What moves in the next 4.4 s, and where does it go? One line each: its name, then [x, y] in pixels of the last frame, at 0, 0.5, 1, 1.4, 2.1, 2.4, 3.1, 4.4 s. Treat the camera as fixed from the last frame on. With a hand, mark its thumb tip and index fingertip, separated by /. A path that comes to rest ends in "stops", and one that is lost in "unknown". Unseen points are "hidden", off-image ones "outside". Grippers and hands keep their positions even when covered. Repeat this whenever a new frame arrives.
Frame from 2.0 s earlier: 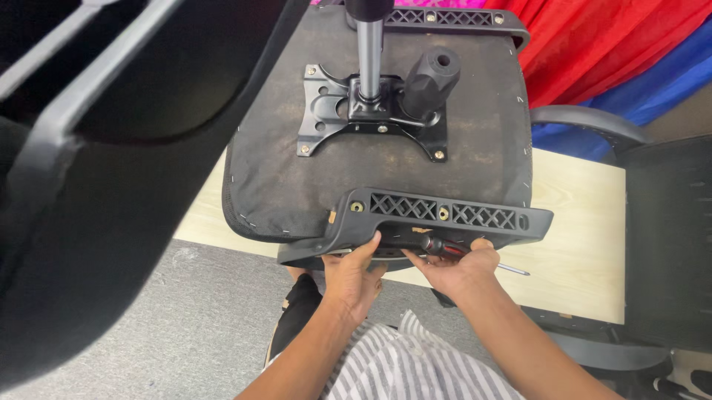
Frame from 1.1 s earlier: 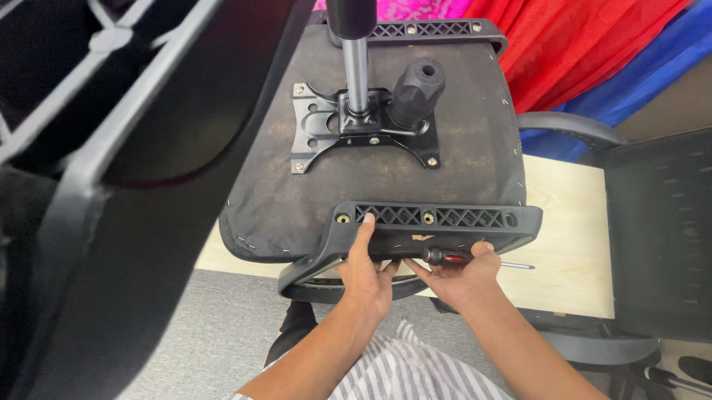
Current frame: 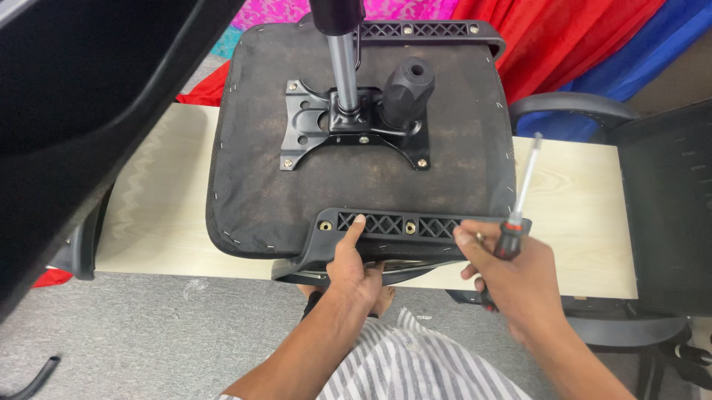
black plastic lattice armrest: [395, 241] [387, 240] [389, 245] [388, 243] [391, 247] [393, 250] [392, 250] [378, 251]
red and black screwdriver: [512, 231] [428, 231] [433, 242] [428, 236] [566, 209] [545, 228] [546, 228] [411, 212]
brass screw: [479, 237] [436, 208] [435, 215] [432, 211] hidden hidden hidden [394, 237]
left hand: [358, 220]/[362, 235] [304, 223]/[340, 219] [302, 232]/[327, 224] [316, 219]/[331, 223] [314, 222]/[329, 227] [308, 223]/[330, 227] [326, 220]/[340, 226] [338, 221]/[335, 225]
right hand: [457, 236]/[461, 230] [436, 253]/[427, 218] [441, 260]/[424, 227] [432, 255]/[421, 224] [538, 209]/[537, 209] [527, 225]/[513, 226] [522, 227]/[513, 227] [410, 228]/[402, 231]

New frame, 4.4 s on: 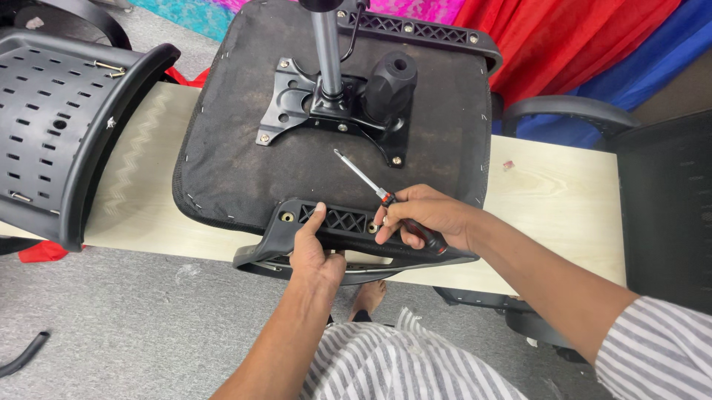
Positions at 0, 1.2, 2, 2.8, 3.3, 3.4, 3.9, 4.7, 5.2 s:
black plastic lattice armrest: [358, 240] [357, 241] [359, 239] [360, 240] [358, 240] [359, 240] [361, 238] [366, 234] [370, 230]
red and black screwdriver: [390, 202] [372, 197] [364, 211] [370, 220] [371, 219] [381, 213] [487, 171] [433, 274] [413, 262]
left hand: [320, 206]/[319, 211] [319, 207]/[321, 212] [319, 205]/[323, 209] [321, 205]/[325, 209] [317, 204]/[323, 203] [318, 202]/[325, 205] [319, 199]/[327, 200] [323, 196]/[329, 205] [328, 194]/[333, 197]
right hand: [388, 218]/[380, 222] [380, 227]/[377, 225] [378, 228]/[378, 221] [380, 232]/[385, 230] [367, 232]/[387, 224] [373, 230]/[397, 226] [461, 195]/[483, 205] [446, 224]/[434, 247] [424, 208]/[416, 230]

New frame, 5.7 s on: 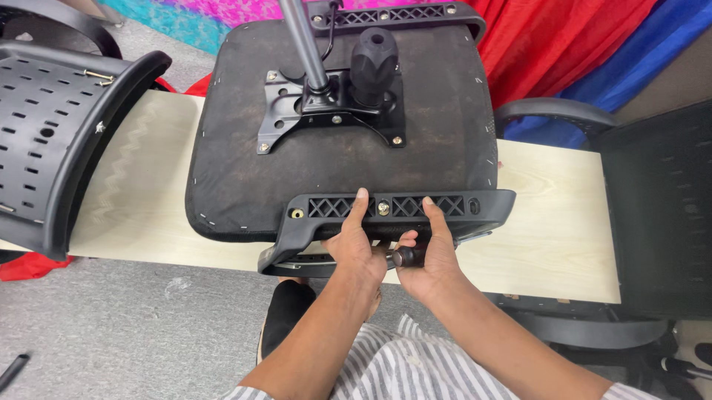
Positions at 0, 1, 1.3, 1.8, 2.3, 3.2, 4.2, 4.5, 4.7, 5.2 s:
red and black screwdriver: [416, 256] [419, 246] [421, 253] [504, 261] [432, 135] [399, 147] [383, 150] stops
left hand: [363, 194]/[352, 206] [364, 191]/[350, 219] [364, 193]/[350, 220] [360, 195]/[343, 221] [361, 195]/[340, 222] [364, 193]/[342, 224] [362, 193]/[340, 223] [362, 192]/[341, 222] [359, 193]/[337, 223] [362, 194]/[336, 227]
right hand: [426, 198]/[415, 222] [428, 194]/[422, 212] [430, 202]/[423, 224] [495, 301]/[507, 259] [452, 118]/[467, 66] [404, 147]/[395, 89] [387, 142]/[400, 100] [393, 137]/[396, 94] [403, 135]/[395, 96] [386, 130]/[385, 93]

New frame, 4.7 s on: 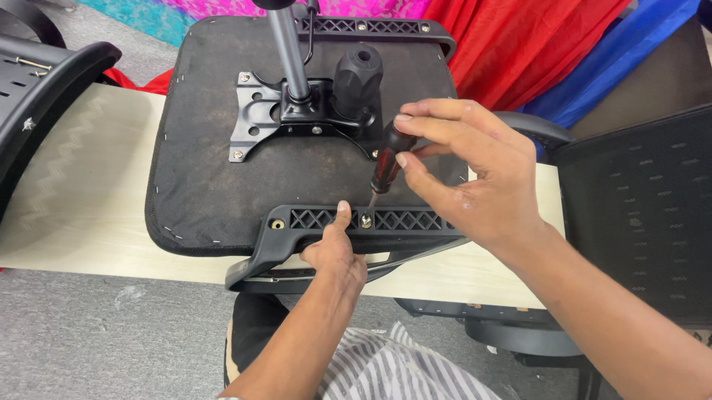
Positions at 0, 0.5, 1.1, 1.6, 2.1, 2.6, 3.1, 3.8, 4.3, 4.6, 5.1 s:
red and black screwdriver: [385, 170] [384, 173] [385, 173] [382, 184] [384, 174] [389, 183] [375, 175] [371, 192] [362, 183] [364, 179] [359, 175]
right hand: [405, 159]/[402, 122] [390, 155]/[393, 120] [401, 157]/[394, 123] [370, 161]/[405, 124] [402, 160]/[394, 122] [387, 163]/[424, 141] [391, 170]/[356, 135] [351, 178]/[380, 144] [381, 191]/[380, 165] [352, 193]/[378, 157] [365, 187]/[366, 142]

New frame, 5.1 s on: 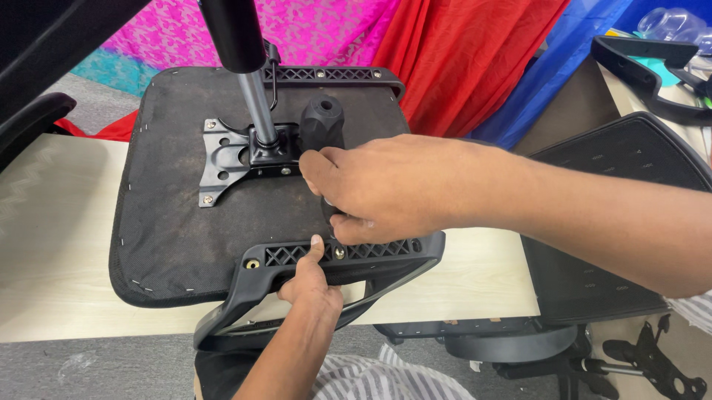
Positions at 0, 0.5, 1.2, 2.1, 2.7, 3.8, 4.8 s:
red and black screwdriver: [333, 213] [341, 221] [351, 213] [361, 212] [330, 207] [341, 209] [346, 210]
brass screw: [339, 253] [338, 252] [337, 255] [336, 256] [331, 259] stops
left hand: [318, 239]/[294, 272] [317, 239]/[292, 273] [318, 238]/[294, 273] [312, 234]/[302, 259] [311, 232]/[298, 261] [313, 238]/[290, 268] [314, 236]/[285, 279]
right hand: [339, 224]/[337, 182] [318, 222]/[357, 178] [359, 222]/[339, 203] [372, 218]/[368, 192] [335, 209]/[328, 189] [346, 229]/[341, 184] [353, 223]/[336, 181]

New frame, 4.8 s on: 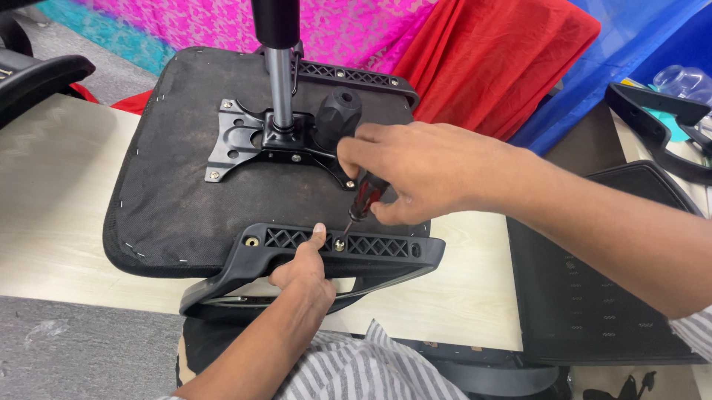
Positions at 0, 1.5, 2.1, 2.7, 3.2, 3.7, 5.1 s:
red and black screwdriver: [365, 198] [366, 193] [357, 201] [362, 198] [369, 205] [364, 204] [365, 218]
brass screw: [339, 243] [342, 246] [341, 245] [343, 246] [342, 245] [343, 248] [352, 250]
left hand: [322, 227]/[285, 266] [321, 230]/[294, 265] [321, 229]/[292, 265] [323, 231]/[294, 267] [321, 231]/[294, 267] [320, 231]/[301, 264] [321, 234]/[306, 262]
right hand: [371, 211]/[359, 169] [367, 179]/[390, 161] [332, 167]/[356, 154] [367, 202]/[356, 174] [345, 176]/[410, 184] [373, 202]/[378, 161] [358, 210]/[385, 192]

